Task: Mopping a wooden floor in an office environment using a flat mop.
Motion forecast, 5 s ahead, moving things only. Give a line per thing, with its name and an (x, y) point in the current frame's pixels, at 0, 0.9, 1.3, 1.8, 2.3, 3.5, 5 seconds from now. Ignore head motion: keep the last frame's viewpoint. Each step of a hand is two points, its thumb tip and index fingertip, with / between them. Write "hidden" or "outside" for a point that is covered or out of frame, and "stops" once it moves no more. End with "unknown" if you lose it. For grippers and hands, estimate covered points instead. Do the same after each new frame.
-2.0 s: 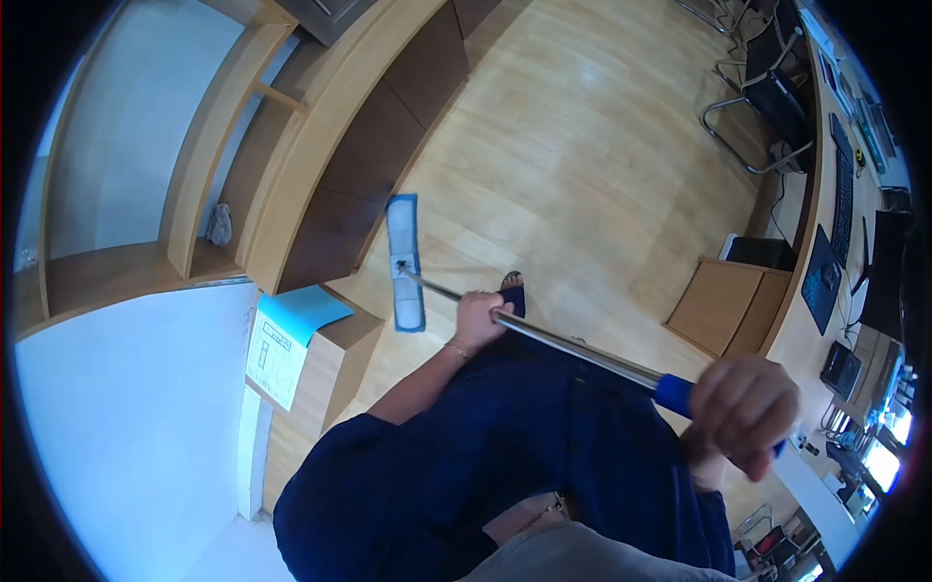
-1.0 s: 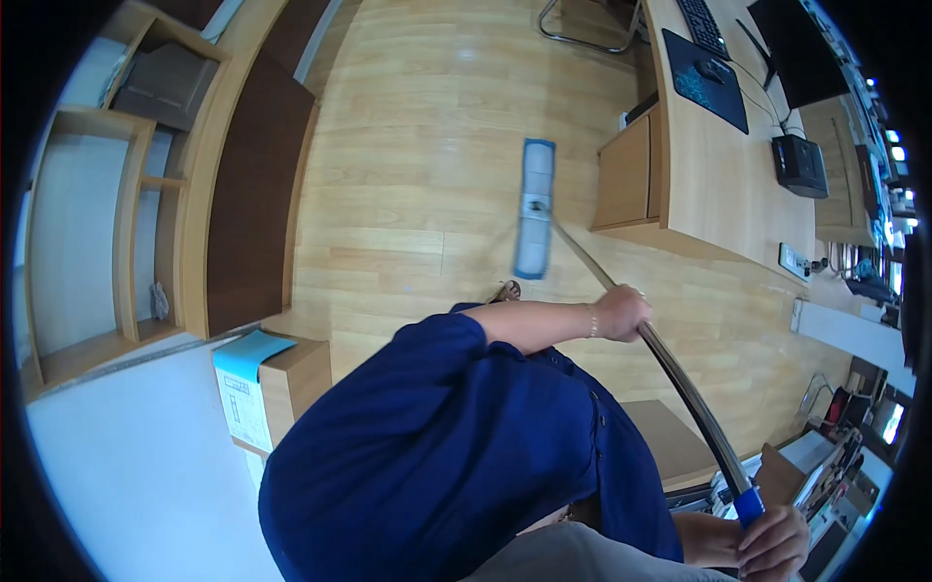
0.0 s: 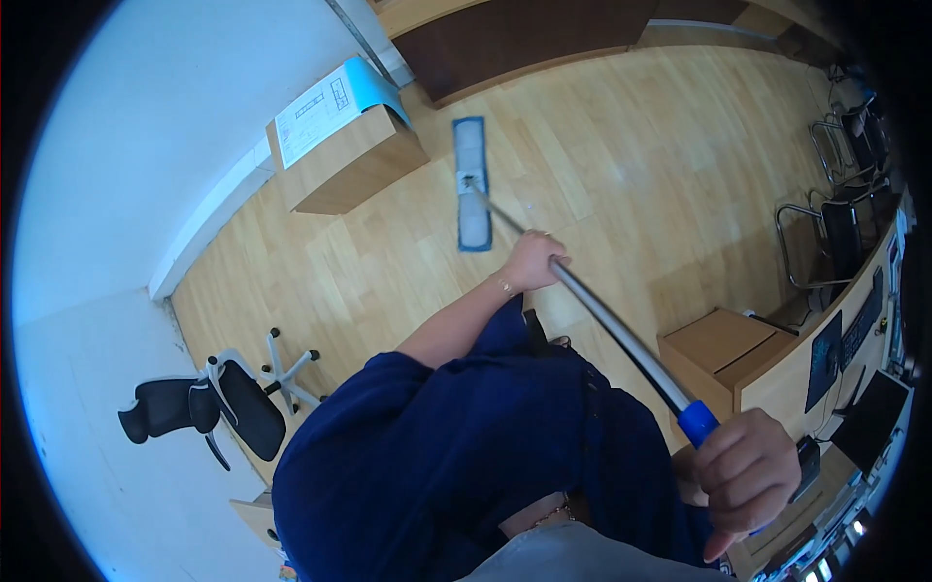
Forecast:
flat mop with metal pole and blue grip: (517, 228) (464, 207) (441, 145) (516, 267) (623, 388) (354, 407) (461, 480)
left hand: (566, 268)/(552, 268) (540, 223)/(528, 237) (509, 180)/(498, 188) (570, 274)/(566, 275) (657, 406)/(656, 400) (409, 372)/(399, 377) (521, 429)/(512, 434)
right hand: (705, 549)/(714, 523) (674, 525)/(695, 491) (624, 355)/(641, 349) (683, 512)/(690, 499) outside (469, 522)/(480, 523) outside

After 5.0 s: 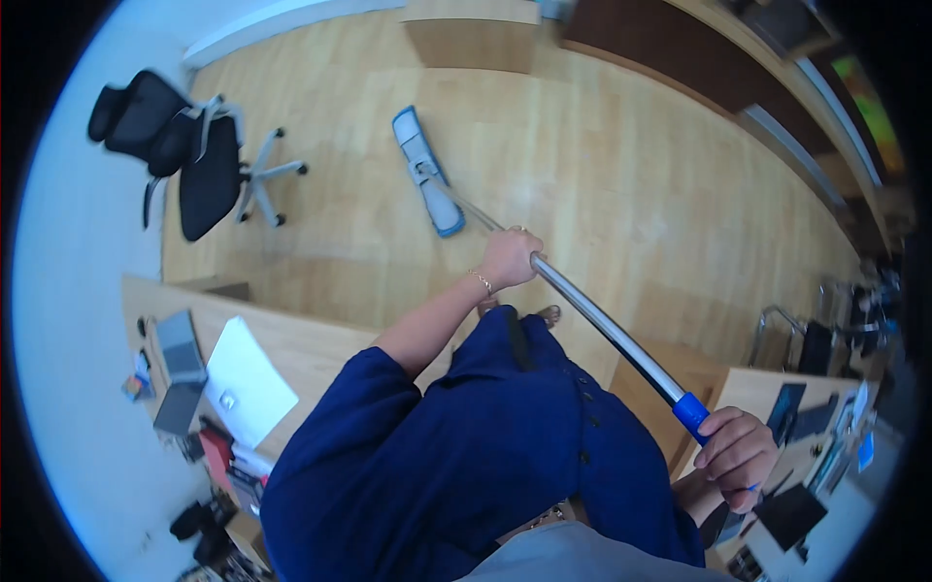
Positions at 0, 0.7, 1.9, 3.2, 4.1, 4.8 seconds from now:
flat mop with metal pole and blue grip: (494, 226) (595, 315) (481, 281) (440, 88) (321, 194) (350, 129)
left hand: (542, 261)/(528, 262) (655, 360)/(650, 354) (523, 285)/(515, 290) (504, 88)/(500, 89) (382, 165)/(382, 184) (409, 105)/(404, 110)

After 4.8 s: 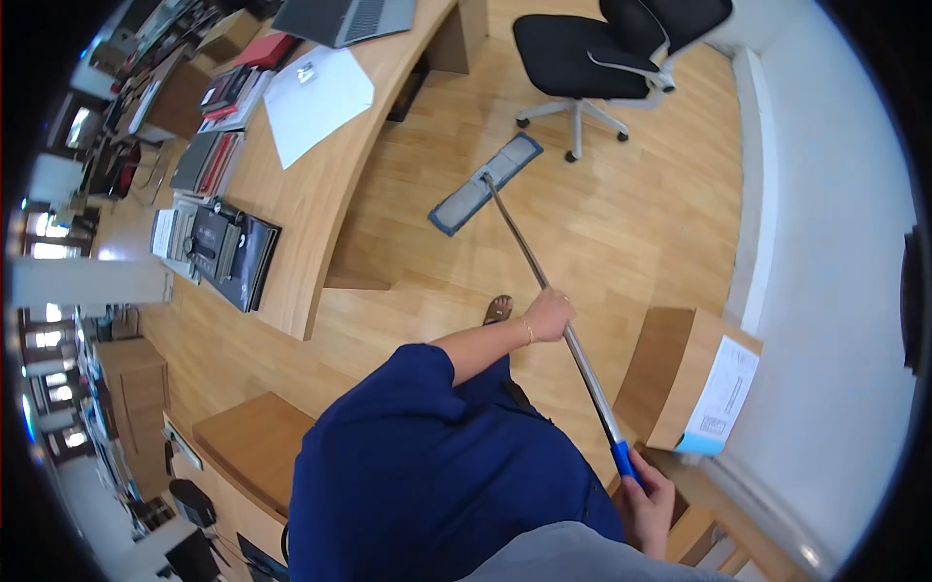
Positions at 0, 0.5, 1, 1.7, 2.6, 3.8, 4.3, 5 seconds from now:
flat mop with metal pole and blue grip: (539, 275) (477, 178) (465, 235) (514, 218) (553, 250) (575, 287) (661, 242) (663, 292)
left hand: (562, 331)/(559, 323) (525, 233)/(503, 215) (492, 399)/(460, 363) (509, 442)/(473, 406) (443, 510)/(416, 454) (418, 458)/(417, 416) (567, 374)/(583, 330) (550, 402)/(561, 355)
right hand: (624, 479)/(629, 454) (521, 261)/(519, 240) (481, 308)/(460, 288) (492, 289)/(491, 284) (502, 325)/(507, 318) (515, 328)/(514, 327) (610, 272)/(615, 266) (589, 305)/(590, 303)

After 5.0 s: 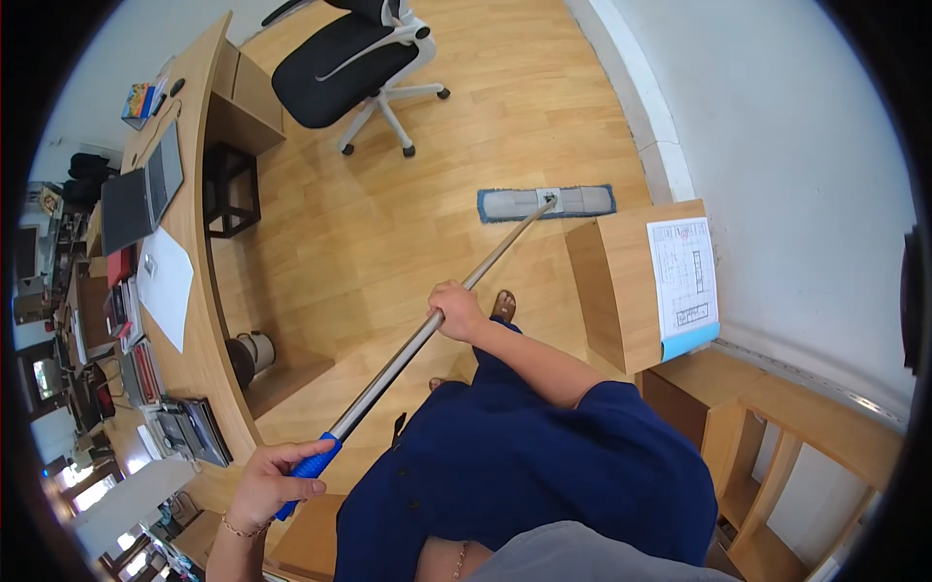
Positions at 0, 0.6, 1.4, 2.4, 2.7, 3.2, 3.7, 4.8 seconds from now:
flat mop with metal pole and blue grip: (476, 275) (476, 72) outside hidden hidden outside outside outside
black office chair with white frame: (357, 61) (357, 61) (361, 17) (347, 72) (320, 124) (285, 206) (266, 247) (266, 247)
left hand: (328, 493)/(331, 447) (480, 117)/(479, 105) (387, 59)/(368, 45) (312, 139)/(309, 139) (297, 205)/(296, 210) (272, 297)/(269, 295) (385, 241)/(387, 251) (632, 19)/(626, 22)
right hand: (436, 317)/(436, 315) (467, 124)/(461, 102) outside outside outside outside outside unknown

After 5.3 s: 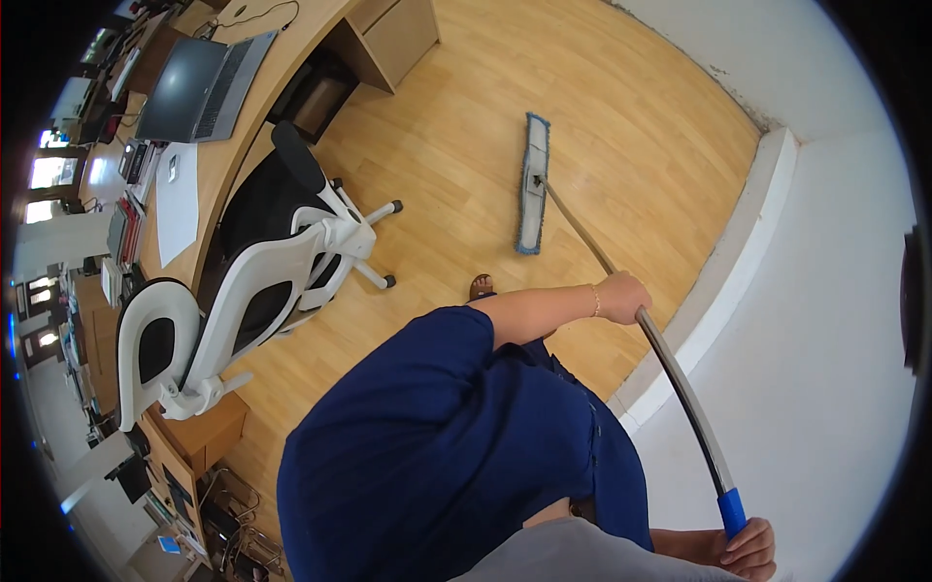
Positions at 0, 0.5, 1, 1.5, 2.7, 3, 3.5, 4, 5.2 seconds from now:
flat mop with metal pole and blue grip: (603, 260) (620, 300) (622, 277) (519, 102) (712, 340) (721, 213) (594, 22) (714, 118) outside
left hand: (640, 324)/(629, 316) (665, 380)/(655, 359) (637, 329)/(627, 323) (543, 159)/(539, 149) (672, 420)/(670, 408) (696, 284)/(693, 277) (591, 82)/(580, 79) (702, 199)/(703, 197) (621, 12)/(613, 9)

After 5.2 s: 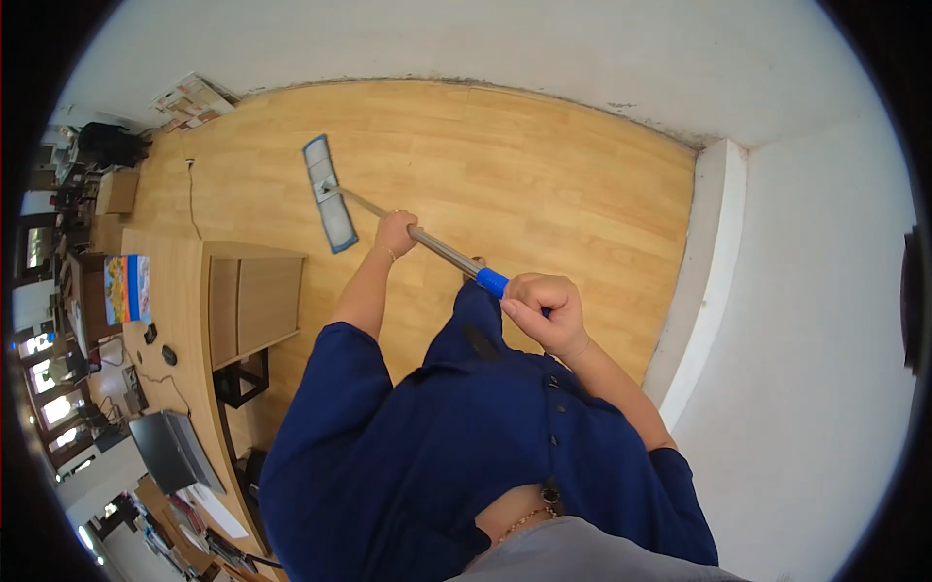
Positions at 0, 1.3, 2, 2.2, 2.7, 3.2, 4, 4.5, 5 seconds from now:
flat mop with metal pole and blue grip: (379, 212) (618, 164) (378, 120) (360, 112) (240, 119) (233, 108) (243, 61) (178, 100) (155, 114)
left hand: (426, 230)/(413, 233) (672, 203)/(668, 202) (467, 121)/(466, 123) (440, 109)/(440, 111) (297, 113)/(297, 111) (288, 89)/(286, 89) (301, 38)/(302, 40) (220, 84)/(219, 86) (188, 100)/(184, 101)
right hand: (512, 307)/(549, 319) (895, 279)/(896, 260) outside outside (297, 12)/(285, 17) (286, 8)/(281, 12) outside (194, 24)/(190, 27) (168, 59)/(169, 61)

